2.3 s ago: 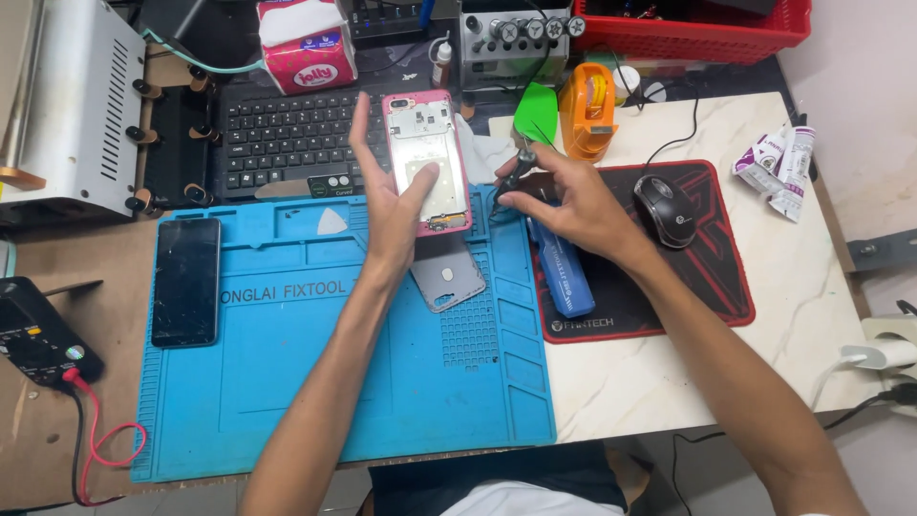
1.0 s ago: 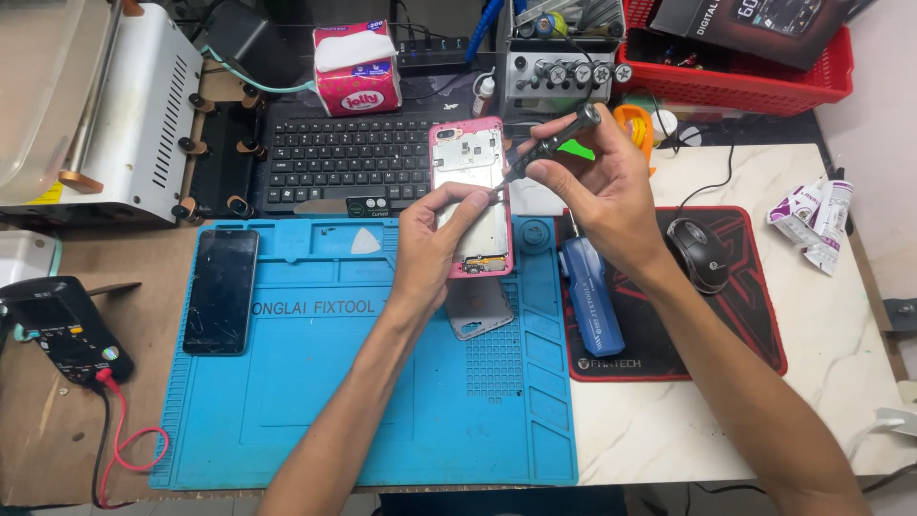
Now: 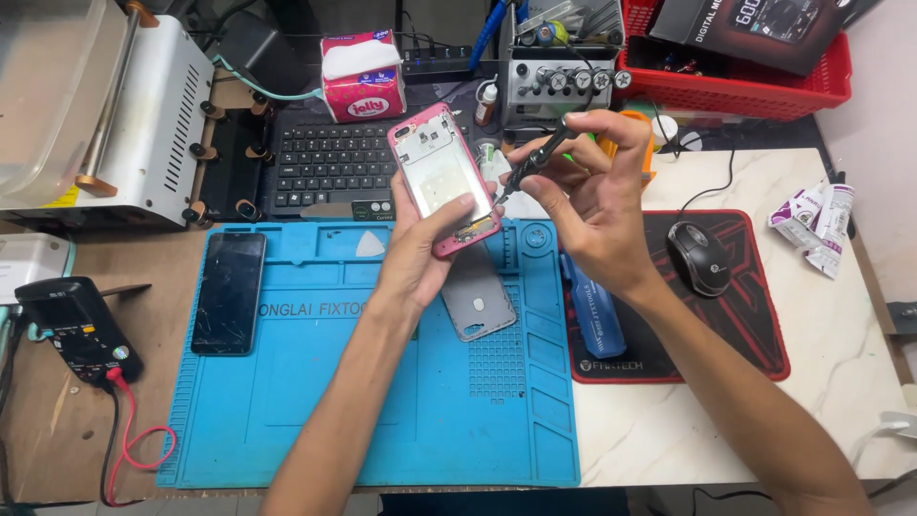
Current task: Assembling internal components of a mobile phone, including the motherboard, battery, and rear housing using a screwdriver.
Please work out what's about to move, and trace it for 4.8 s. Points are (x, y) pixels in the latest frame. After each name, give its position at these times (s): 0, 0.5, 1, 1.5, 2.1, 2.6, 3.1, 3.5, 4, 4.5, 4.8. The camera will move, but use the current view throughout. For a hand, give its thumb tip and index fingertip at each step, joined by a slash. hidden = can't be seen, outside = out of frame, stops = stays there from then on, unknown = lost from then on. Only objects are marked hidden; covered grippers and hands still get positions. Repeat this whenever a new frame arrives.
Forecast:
black precision screwdriver: (536, 161) (510, 183) (507, 198) (514, 197) (506, 197) (510, 185) (511, 186) (514, 190) (522, 189) stops
left hand: (471, 200)/(430, 159) (476, 208)/(419, 161) (483, 214)/(412, 161) (488, 213)/(412, 159) (479, 211)/(413, 160) (435, 176)/(418, 158) (434, 181)/(419, 153) (368, 179)/(423, 138) (388, 163)/(427, 136) (486, 208)/(415, 148) (486, 210)/(416, 150)
right hand: (525, 182)/(571, 128) (510, 207)/(527, 163) (497, 228)/(516, 174) (502, 217)/(520, 169) (503, 215)/(517, 164) (506, 206)/(514, 145) (512, 211)/(519, 148) (507, 210)/(514, 155) (514, 206)/(539, 154) (512, 203)/(533, 148) (514, 203)/(545, 150)

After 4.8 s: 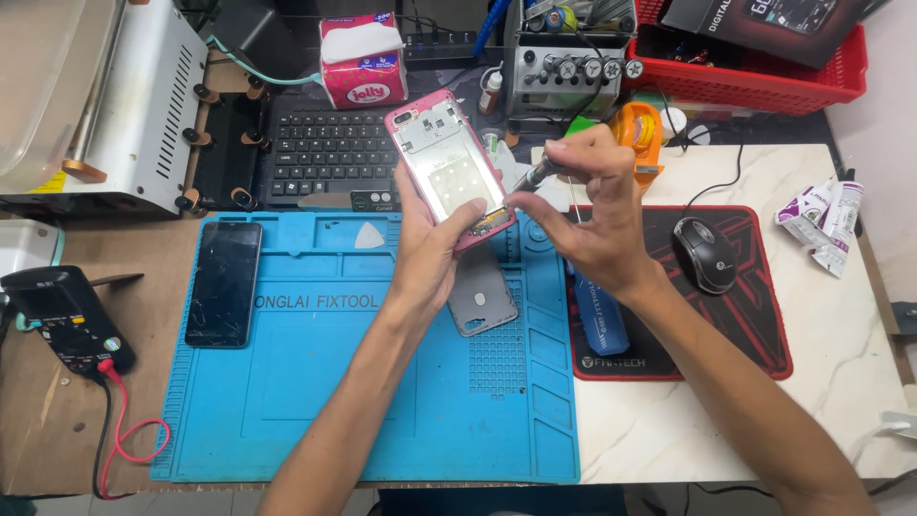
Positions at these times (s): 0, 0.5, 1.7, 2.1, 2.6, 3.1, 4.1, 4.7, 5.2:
pink phone with open back: (450, 169) (451, 172) (452, 173) (450, 174) (444, 168) (470, 186) stops
black precision screwdriver: (533, 178) (537, 176) (534, 174) (527, 161) (564, 151) (556, 178) (556, 173) (565, 189) (571, 177)
left hand: (492, 203)/(420, 140) (493, 205)/(421, 144) (487, 203)/(416, 145) (487, 201)/(413, 143) (481, 200)/(419, 140) (486, 204)/(438, 146) (483, 205)/(434, 114) (474, 205)/(488, 163) (487, 209)/(504, 172)
right hand: (521, 197)/(557, 142) (521, 195)/(561, 136) (523, 196)/(553, 138) (526, 185)/(545, 119) (554, 171)/(550, 143) (547, 200)/(539, 171) (547, 197)/(539, 168) (556, 209)/(547, 181) (565, 194)/(560, 167)

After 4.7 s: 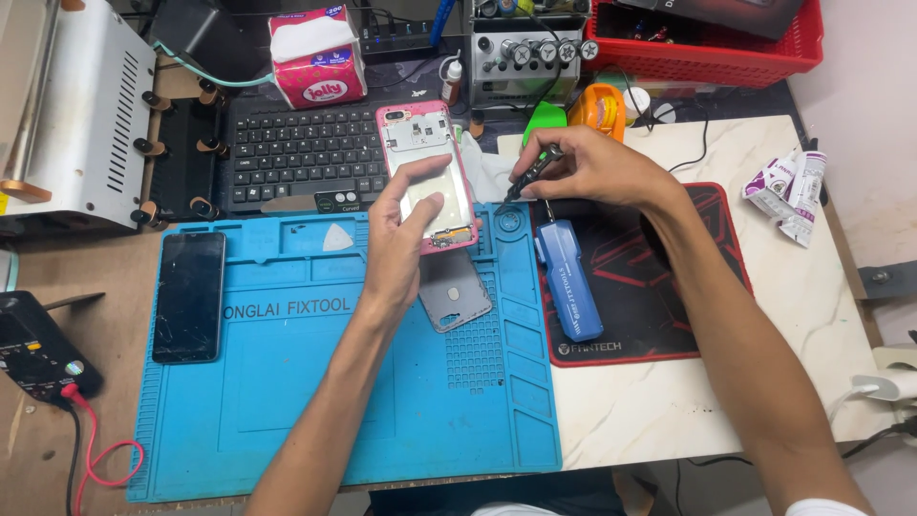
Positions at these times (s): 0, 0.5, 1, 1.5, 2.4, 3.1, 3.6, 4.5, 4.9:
black precision screwdriver: (529, 175) (534, 162) (530, 159) (511, 153) (505, 133) (500, 138) (461, 191) stops
left hand: (435, 198)/(446, 153) (446, 201)/(461, 162) (473, 198)/(473, 177) (478, 200)/(477, 190) (456, 192)/(457, 189) (405, 166)/(384, 140) (432, 193)/(389, 146) (443, 215)/(385, 156) (444, 215)/(386, 154)
right hand: (521, 196)/(510, 168) (528, 181)/(522, 153) (516, 159)/(525, 160) (490, 162)/(492, 151) (496, 149)/(499, 117) (494, 158)/(509, 85) (462, 212)/(485, 156) (450, 215)/(480, 157) (460, 210)/(484, 154)

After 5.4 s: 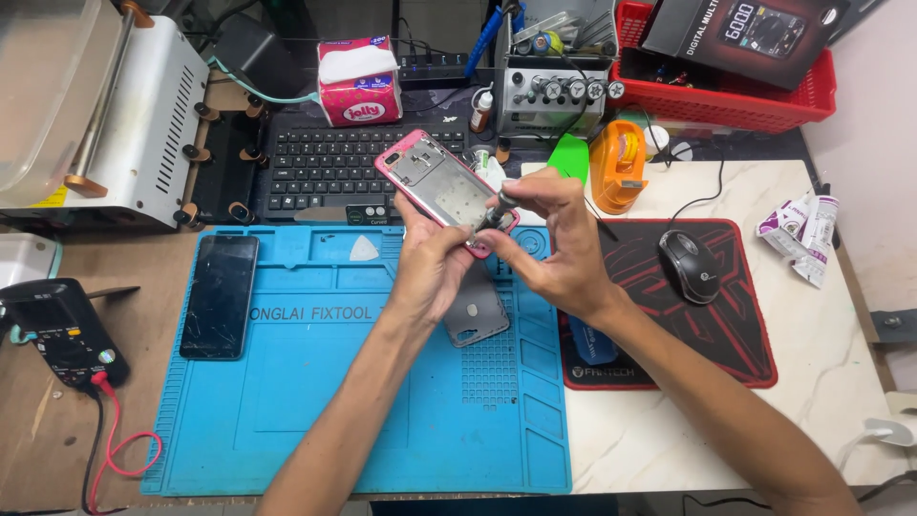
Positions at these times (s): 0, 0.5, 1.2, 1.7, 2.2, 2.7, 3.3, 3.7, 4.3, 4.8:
pink phone with open back: (446, 192) (444, 191) (444, 190) (444, 188) (462, 203) (466, 206) (471, 208) (464, 207) (470, 207) (462, 204)
black precision screwdriver: (493, 214) (490, 209) (489, 208) (493, 207) (530, 164) (527, 170) (526, 168) (521, 181) (541, 156) (537, 162)
left hand: (470, 233)/(420, 175) (468, 232)/(414, 171) (469, 229)/(416, 168) (469, 226)/(416, 167) (465, 213)/(438, 153) (486, 207)/(491, 205) (489, 211)/(493, 211) (481, 205)/(483, 200) (491, 213)/(495, 201) (490, 210)/(491, 202)
right hand: (486, 233)/(512, 181) (488, 227)/(508, 171) (486, 229)/(508, 169) (489, 228)/(511, 167) (530, 180)/(567, 113) (522, 189)/(556, 130) (524, 189)/(559, 132) (510, 200)/(553, 147) (546, 162)/(594, 100) (528, 176)/(579, 118)

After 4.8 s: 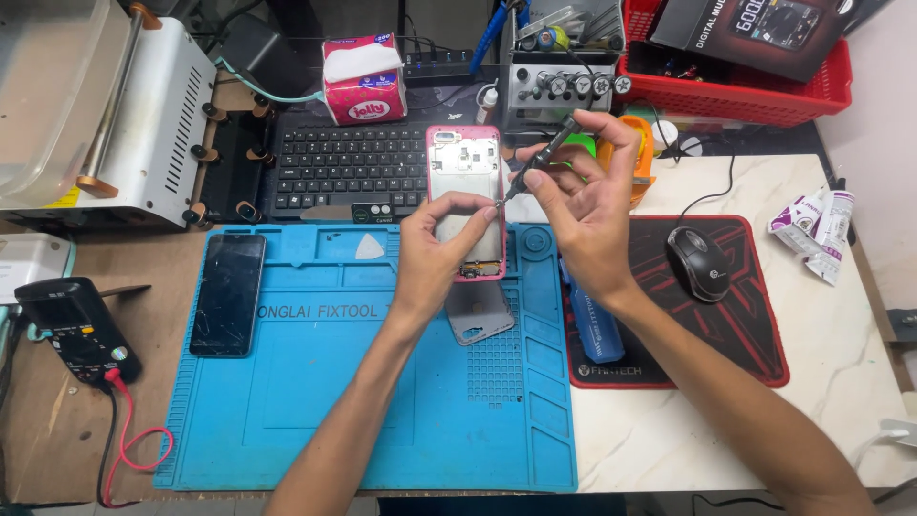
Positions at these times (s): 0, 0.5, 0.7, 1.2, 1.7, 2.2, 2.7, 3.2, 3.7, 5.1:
pink phone with open back: (466, 202) (467, 205) (469, 207) (467, 202) (464, 205) (471, 205) (479, 208) (481, 209) (435, 178) (437, 172)
black precision screwdriver: (540, 159) (531, 172) (533, 170) (538, 165) (535, 177) (565, 160) (551, 169) (557, 164) (517, 190) (515, 201)
left hand: (493, 208)/(494, 200) (490, 213)/(490, 207) (491, 209)/(492, 203) (493, 210)/(494, 203) (478, 211)/(479, 218) (483, 206)/(482, 211) (490, 213)/(485, 214) (495, 213)/(493, 220) (439, 191)/(414, 150) (473, 212)/(406, 152)
right hand: (532, 174)/(583, 114) (517, 191)/(570, 138) (521, 185)/(575, 129) (531, 178)/(586, 123) (521, 192)/(576, 147) (555, 175)/(619, 139) (539, 186)/(602, 145) (544, 177)/(614, 137) (517, 207)/(557, 164) (511, 209)/(557, 175)

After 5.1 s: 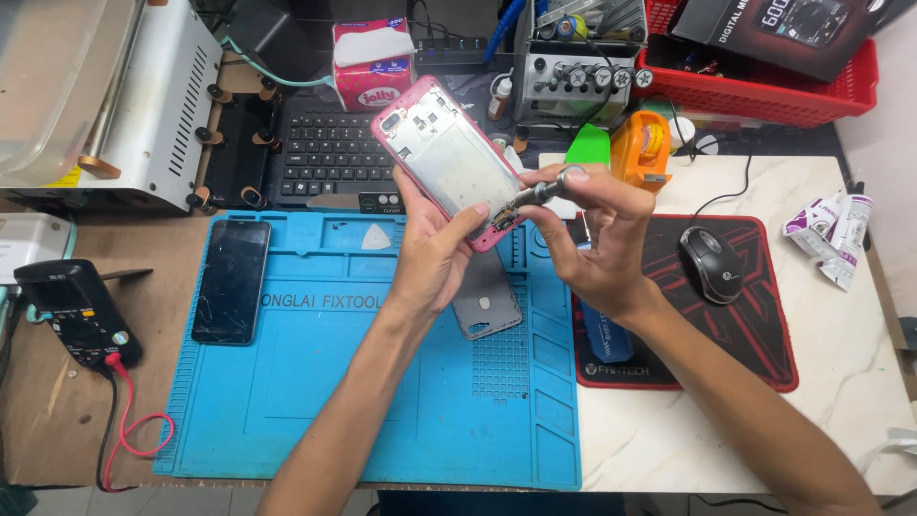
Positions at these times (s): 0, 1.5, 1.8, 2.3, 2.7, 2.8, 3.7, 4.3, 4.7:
pink phone with open back: (450, 163) (457, 185) (455, 183) (454, 184) (455, 182) (455, 182) (493, 209) stops
black precision screwdriver: (533, 196) (532, 191) (527, 198) (526, 202) (517, 202) (523, 210) (561, 152) (552, 157) (545, 164)
left hand: (486, 206)/(419, 142) (496, 210)/(435, 162) (483, 202)/(428, 161) (469, 187)/(426, 157) (466, 190)/(426, 158) (462, 191)/(421, 159) (495, 222)/(455, 136) (521, 211)/(517, 200) (520, 216)/(517, 210)
right hand: (527, 205)/(579, 170) (523, 205)/(556, 160) (521, 211)/(552, 169) (517, 218)/(546, 176) (516, 212)/(536, 171) (509, 224)/(539, 188) (574, 152)/(613, 89) (556, 168)/(594, 102) (552, 170)/(584, 105)

